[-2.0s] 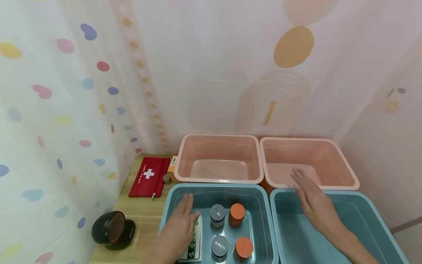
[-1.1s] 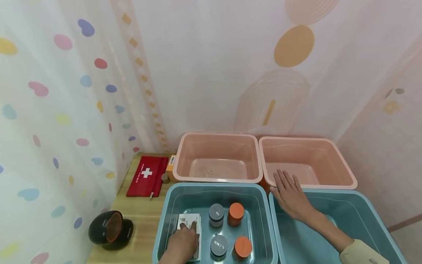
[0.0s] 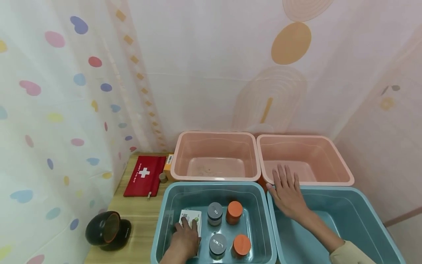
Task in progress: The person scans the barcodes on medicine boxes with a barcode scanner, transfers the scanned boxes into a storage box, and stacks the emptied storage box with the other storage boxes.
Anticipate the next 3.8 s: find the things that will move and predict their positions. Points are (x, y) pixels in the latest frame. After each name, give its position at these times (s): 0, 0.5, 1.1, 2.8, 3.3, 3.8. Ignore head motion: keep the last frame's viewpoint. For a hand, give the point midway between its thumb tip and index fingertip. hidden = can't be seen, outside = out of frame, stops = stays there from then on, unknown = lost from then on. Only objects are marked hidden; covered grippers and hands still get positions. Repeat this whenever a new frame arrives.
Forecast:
white and green medicine box: (191, 227) (191, 226) (191, 224) (140, 218) hidden hidden
left hand: (188, 231) (192, 226) (192, 225) (134, 222) unknown

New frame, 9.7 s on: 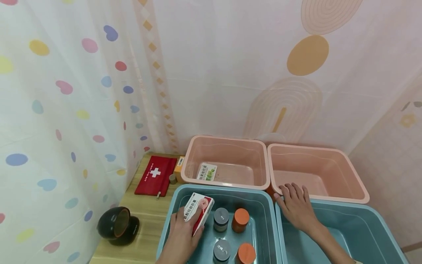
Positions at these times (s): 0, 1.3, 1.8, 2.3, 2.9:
white and red medicine box: (198, 210) (135, 224) (138, 222) (140, 217) hidden
left hand: (193, 219) (134, 230) (135, 229) (137, 221) unknown

